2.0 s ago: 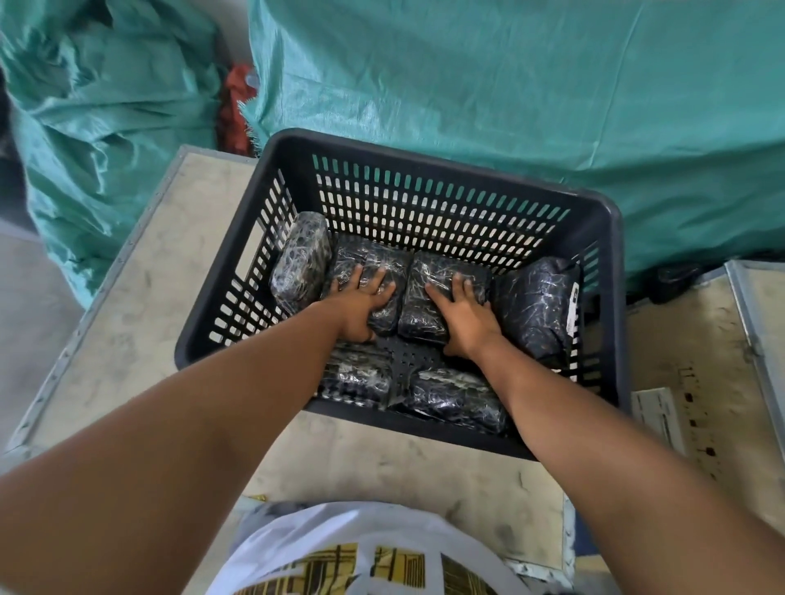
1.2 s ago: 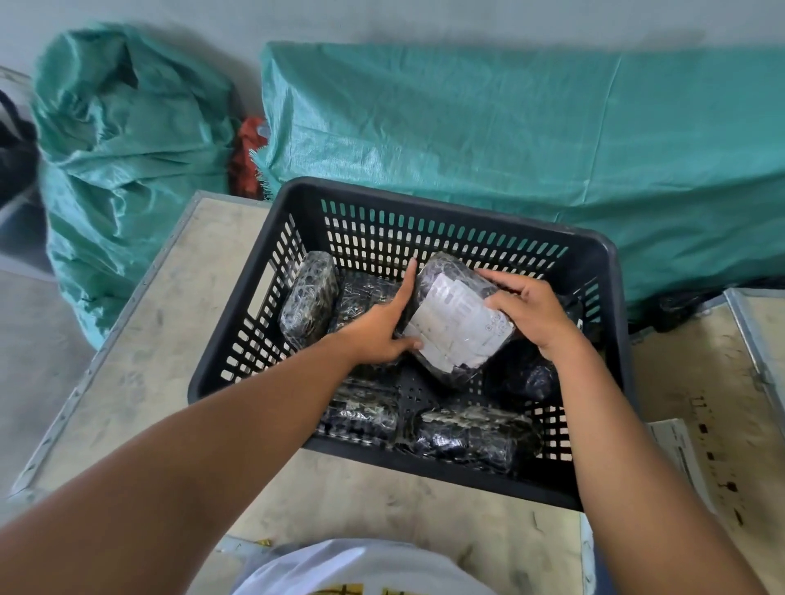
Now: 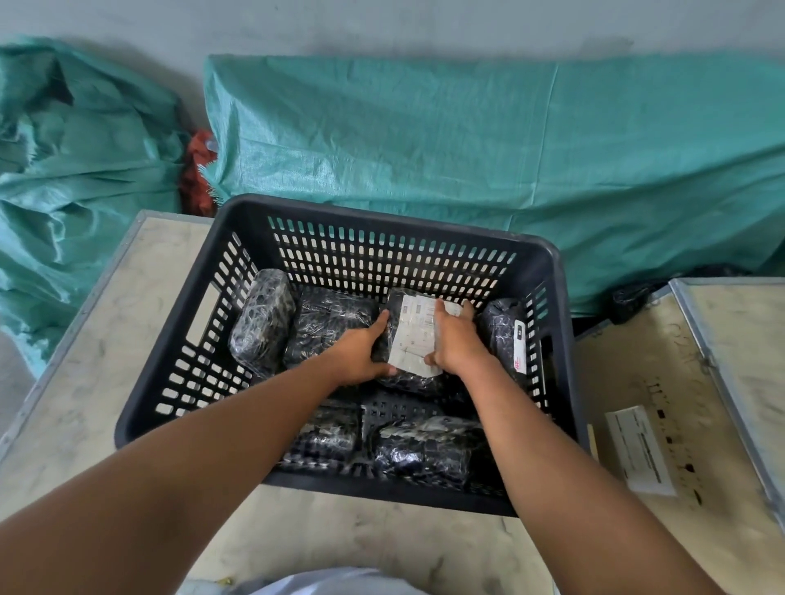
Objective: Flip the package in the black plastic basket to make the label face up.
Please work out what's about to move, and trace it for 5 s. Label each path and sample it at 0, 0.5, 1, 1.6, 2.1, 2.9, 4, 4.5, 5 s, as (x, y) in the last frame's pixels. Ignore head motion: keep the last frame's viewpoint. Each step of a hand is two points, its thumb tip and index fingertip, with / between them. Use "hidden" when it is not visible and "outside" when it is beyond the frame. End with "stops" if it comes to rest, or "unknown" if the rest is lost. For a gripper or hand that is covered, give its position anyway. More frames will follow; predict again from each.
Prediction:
matte black package with shipping label: (505, 337) (505, 337) (499, 354) (493, 364) (494, 367) (494, 426) (441, 343) (441, 345) (459, 466)
left hand: (394, 372)/(384, 307) (384, 369)/(392, 327) (387, 367)/(398, 333) (386, 369)/(398, 334) (429, 404)/(438, 303) (392, 287)/(406, 235) (408, 374)/(399, 309) (408, 369)/(410, 307) (428, 389)/(440, 347)
right hand: (432, 365)/(441, 296) (436, 359)/(433, 309) (466, 367)/(499, 322) (452, 358)/(468, 316) (487, 315)/(517, 281) (467, 359)/(496, 276) (442, 359)/(461, 315) (444, 356)/(454, 312) (460, 384)/(458, 346)

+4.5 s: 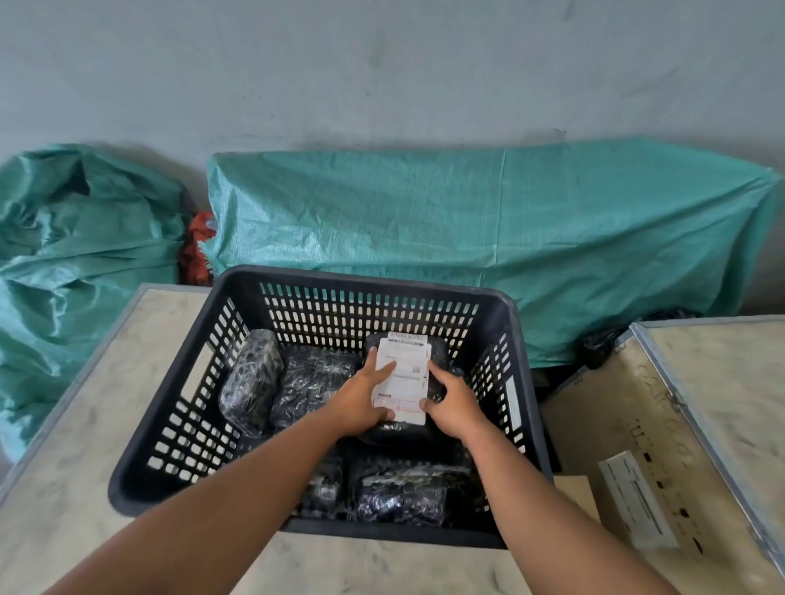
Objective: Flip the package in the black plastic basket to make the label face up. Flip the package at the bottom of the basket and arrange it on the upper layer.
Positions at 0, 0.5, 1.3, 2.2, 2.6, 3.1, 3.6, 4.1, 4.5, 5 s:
matte black package with shipping label: (406, 383) (403, 470) (403, 470) (403, 470) (403, 470) (403, 470) (403, 470) (403, 470) (403, 470) hidden
black plastic-wrapped package with white label: (407, 493) (407, 493) (412, 479) (426, 419) (412, 368) (416, 355) (407, 368) stops
left hand: (389, 418)/(389, 359) (405, 432)/(414, 392) (378, 501)/(405, 470) (410, 397)/(422, 367) (399, 308)/(407, 289) (401, 374)/(390, 325) (396, 426)/(382, 343) (392, 423)/(385, 343) (386, 426)/(373, 343) (216, 397)/(206, 340)
right hand: (423, 403)/(430, 361) (433, 425)/(431, 391) (424, 502)/(408, 472) (471, 381)/(463, 363) (446, 381)/(473, 307) (443, 361)/(453, 318) (399, 415)/(432, 350) (402, 415)/(433, 350) (405, 415)/(431, 354) (340, 411)/(342, 354)

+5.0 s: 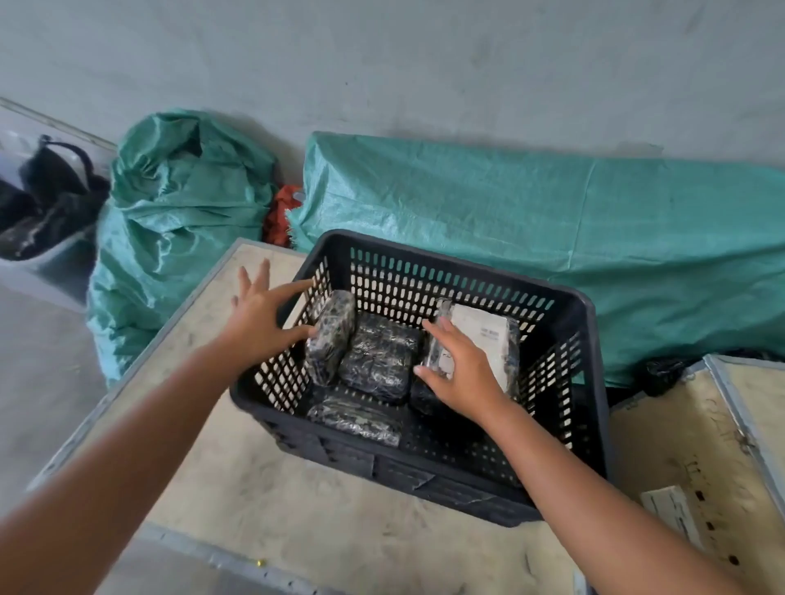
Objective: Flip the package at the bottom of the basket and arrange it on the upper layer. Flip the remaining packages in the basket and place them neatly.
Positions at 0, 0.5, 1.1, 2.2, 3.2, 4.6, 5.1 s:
black plastic-wrapped package with white label: (380, 357) (380, 349) (378, 344) (405, 313) (385, 324) (375, 342) (363, 352)
left hand: (314, 333)/(311, 284) (293, 332)/(307, 297) (293, 330)/(308, 292) (367, 322)/(386, 301) (369, 346)/(376, 294) (360, 295)/(361, 265) (297, 337)/(306, 293)
right hand: (415, 369)/(423, 320) (364, 387)/(353, 352) (380, 378)/(352, 339) (445, 283)/(424, 249) (394, 351)/(409, 300) (386, 360)/(394, 334) (297, 351)/(323, 315)

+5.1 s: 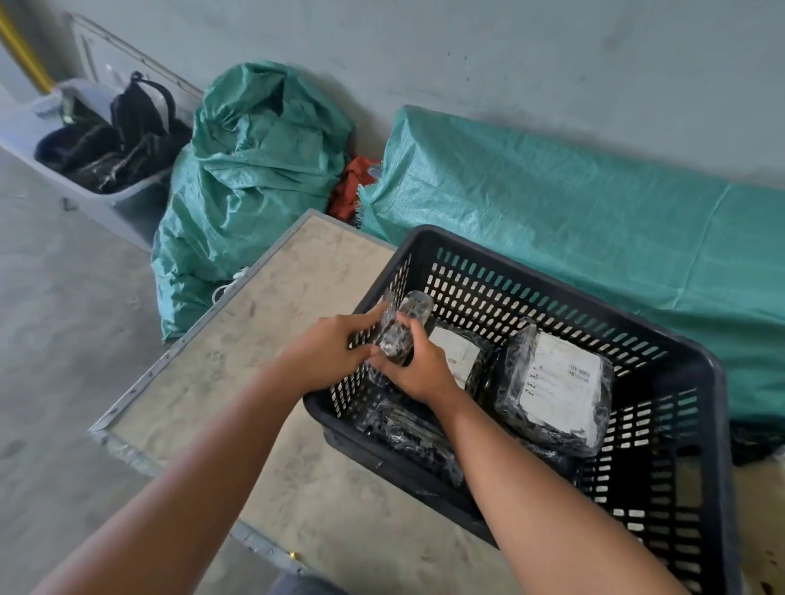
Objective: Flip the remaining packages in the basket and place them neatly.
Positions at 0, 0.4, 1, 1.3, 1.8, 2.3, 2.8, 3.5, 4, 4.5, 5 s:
black plastic-wrapped package with white label: (402, 330) (406, 337) (520, 363) (592, 362) (508, 323) (485, 349) (488, 348) (510, 362) (534, 394) stops
black plastic-wrapped package with white label: (411, 437) (411, 437) (411, 437) (411, 437) (411, 437) (411, 437) (411, 437) (411, 437) (419, 441) (431, 420) (454, 399)
left hand: (374, 342)/(391, 296) (356, 334)/(387, 295) (450, 320)/(457, 297) (491, 324)/(517, 287) (459, 314)/(469, 268) (436, 390)/(446, 305) (430, 388)/(439, 313) (441, 376)/(458, 325) (388, 449)/(419, 429) (392, 424)/(427, 380) (445, 362)/(464, 331)
right hand: (368, 354)/(396, 317) (397, 347)/(417, 312) (532, 335)/(524, 284) (636, 315)/(606, 265) (489, 339)/(542, 295) (467, 368)/(496, 318) (466, 381)/(485, 338) (501, 365)/(504, 333) (445, 485)/(442, 460) (457, 445)/(452, 431) (506, 400)/(500, 394)

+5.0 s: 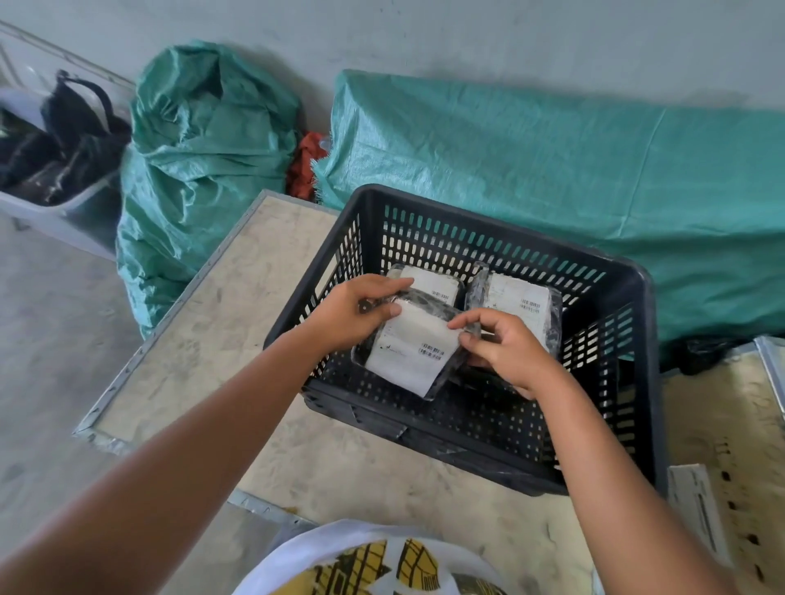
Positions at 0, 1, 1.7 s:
black plastic-wrapped package with white label: (412, 345) (443, 262) (422, 291)
left hand: (396, 310)/(410, 279) (414, 257)/(426, 221) (410, 329)/(411, 269)
right hand: (457, 336)/(449, 331) (431, 305)/(463, 247) (412, 328)/(452, 281)

